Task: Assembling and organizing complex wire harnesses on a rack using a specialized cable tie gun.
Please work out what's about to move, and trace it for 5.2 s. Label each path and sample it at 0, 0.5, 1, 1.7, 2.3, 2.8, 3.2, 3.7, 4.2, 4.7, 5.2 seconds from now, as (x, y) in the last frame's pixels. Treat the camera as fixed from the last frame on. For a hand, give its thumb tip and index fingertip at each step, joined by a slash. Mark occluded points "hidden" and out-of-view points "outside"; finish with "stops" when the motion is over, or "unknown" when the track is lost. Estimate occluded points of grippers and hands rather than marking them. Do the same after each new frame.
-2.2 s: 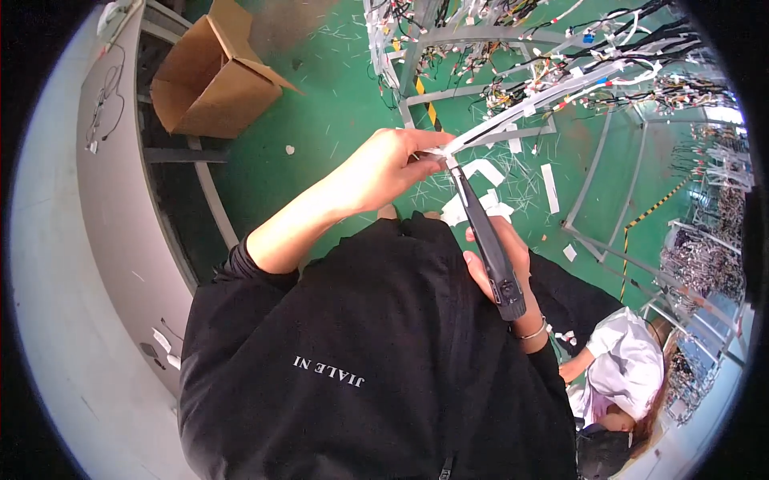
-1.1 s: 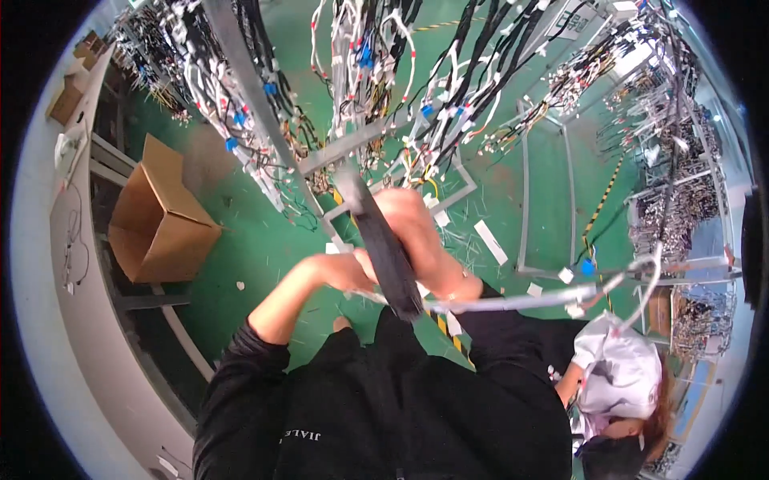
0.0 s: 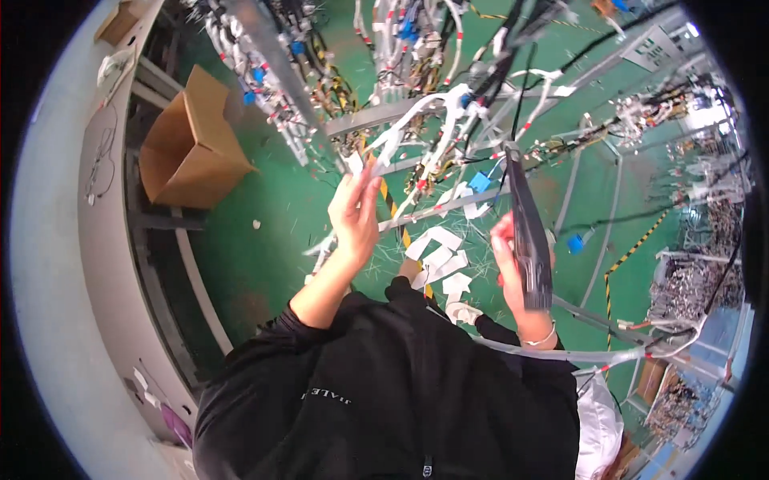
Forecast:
black cable tie gun: (529, 234) (450, 257) (445, 263) (382, 263) (366, 284) (337, 300) (343, 304) (341, 229) (484, 287) (549, 280) (563, 242)
black and white wire harness: (667, 342) (655, 358) (646, 363) (583, 397) (576, 370) (553, 386) (567, 392) (578, 266) (662, 292) (683, 320) (691, 319)
black and white wire harness: (463, 102) (459, 113) (454, 119) (427, 118) (408, 135) (338, 137) (341, 128) (503, 187) (647, 269) (670, 298) (686, 295)
black and white wire harness: hidden hidden hidden hidden hidden hidden hidden hidden hidden (544, 97) (575, 178)
left hand: (374, 182)/(369, 164) (326, 201)/(341, 186) (332, 210)/(347, 191) (319, 216)/(354, 223) (255, 258)/(251, 246) (259, 263)/(261, 250) (270, 259)/(269, 244) (293, 315)/(301, 306) (429, 180)/(446, 160) (521, 104)/(515, 93) (526, 224)/(538, 208)
right hand: (492, 245)/(502, 224) (423, 268)/(424, 240) (420, 270)/(428, 243) (348, 277)/(357, 219) (354, 288)/(347, 264) (322, 319)/(320, 291) (327, 315)/(332, 294) (331, 247)/(337, 217) (434, 308)/(461, 260) (501, 300)/(542, 247) (530, 274)/(535, 226)

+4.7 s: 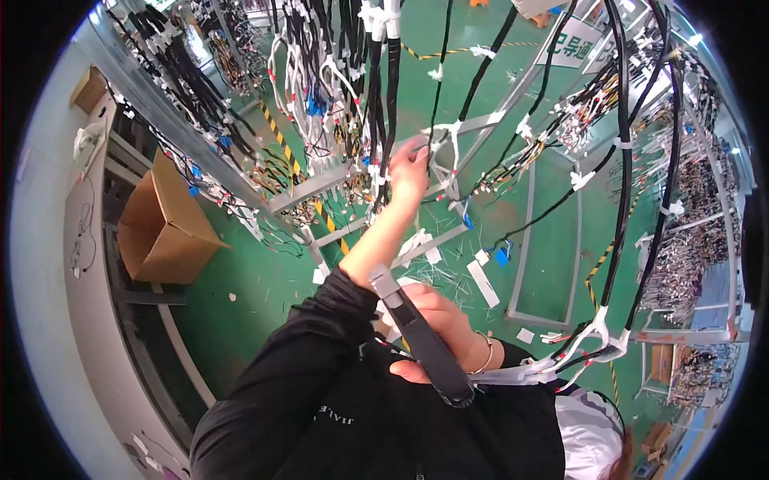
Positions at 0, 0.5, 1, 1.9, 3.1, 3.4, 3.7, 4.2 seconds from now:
black cable tie gun: (427, 342) (447, 298) (404, 303) (395, 312) (327, 358) (332, 360) (336, 354) (311, 294)
black and white wire harness: (591, 326) (612, 319) hidden hidden hidden hidden hidden hidden
black and white wire harness: (451, 138) (495, 211) (380, 169) (354, 200) (256, 214) (266, 207) (273, 192) (454, 246)
left hand: (428, 152)/(422, 142) (453, 271)/(464, 252) (308, 273)/(310, 256) (284, 295)/(299, 276) (229, 323)/(248, 320) (238, 318)/(254, 313) (240, 313)/(262, 306) (286, 389)/(307, 365)
right hand: (387, 365)/(401, 317) (419, 335)/(414, 290) (387, 317)/(387, 287) (371, 323)/(377, 310) (324, 376)/(315, 355) (325, 374)/(320, 357) (325, 370)/(334, 358) (320, 291)/(309, 278)

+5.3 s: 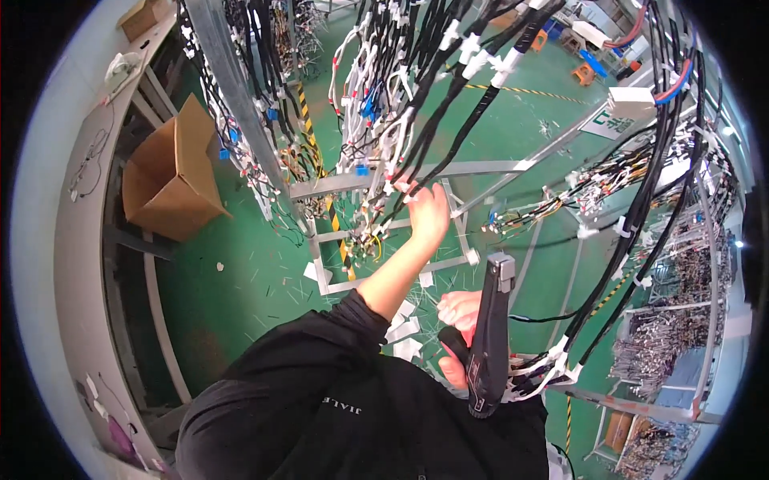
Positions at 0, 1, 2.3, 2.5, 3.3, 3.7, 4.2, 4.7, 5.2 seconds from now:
black cable tie gun: (490, 336) (437, 307) (386, 336) (388, 337) (308, 285) (307, 352) (315, 358) (344, 342) (428, 312)
black and white wire harness: (433, 168) (397, 186) (405, 170) (397, 176) (362, 227) (334, 192) (341, 177) (370, 208) hidden
left hand: (437, 185)/(407, 174) (330, 261)/(350, 268) (284, 285)/(290, 251) (282, 284)/(303, 273) (241, 332)/(255, 340) (236, 321)/(243, 312) (251, 314)/(250, 299) (255, 331)/(257, 327) unknown
right hand: (432, 364)/(452, 323) (415, 321)/(422, 290) (356, 348)/(369, 329) (363, 348)/(373, 335) (288, 307)/(293, 269) (297, 373)/(293, 347) (299, 372)/(303, 350) (328, 357)/(328, 336) (414, 302)/(418, 306)

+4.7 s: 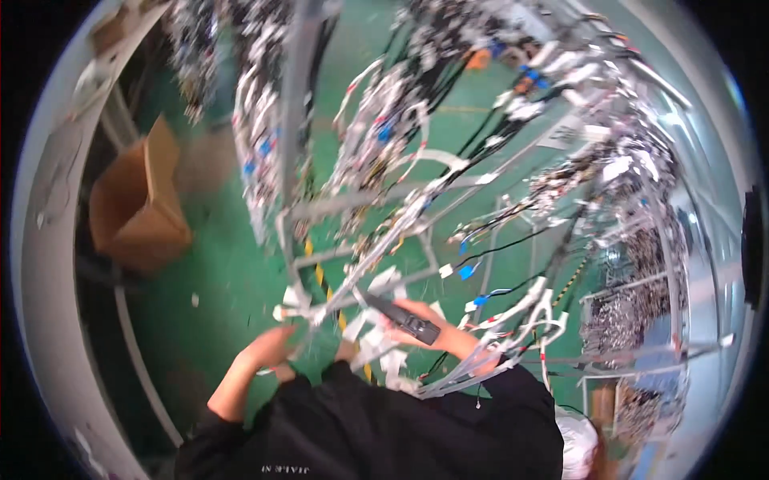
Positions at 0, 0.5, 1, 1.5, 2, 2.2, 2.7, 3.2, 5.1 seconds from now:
black cable tie gun: (402, 318) (437, 302) (423, 317) (404, 324) (379, 333) (364, 338) (243, 219) (132, 151) (127, 196)
bundle of wire harnesses: hidden (567, 143) (619, 132) (650, 452) (120, 47) (139, 28) outside outside hidden
left hand: (295, 332)/(294, 329) (595, 83)/(562, 16) (667, 86)/(658, 58) unknown
right hand: (389, 334)/(386, 316) (425, 294)/(428, 297) (413, 311)/(412, 320) (459, 320)/(460, 321) (399, 354)/(403, 353) (351, 342)/(362, 346) (262, 189)/(276, 193) (152, 140)/(144, 142) (131, 195)/(133, 190)

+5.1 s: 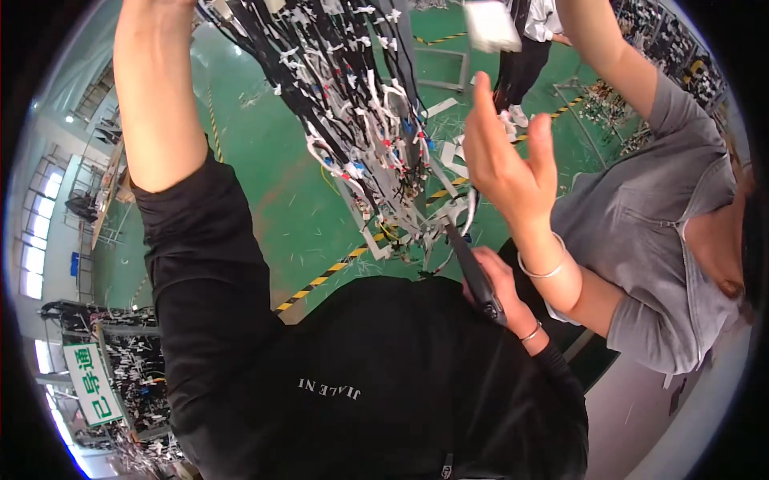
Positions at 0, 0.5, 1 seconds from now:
black cable tie gun: (473, 274) (435, 263) (454, 266)
right hand: (467, 277)/(468, 257) (433, 259)/(430, 241) (452, 261)/(451, 246)

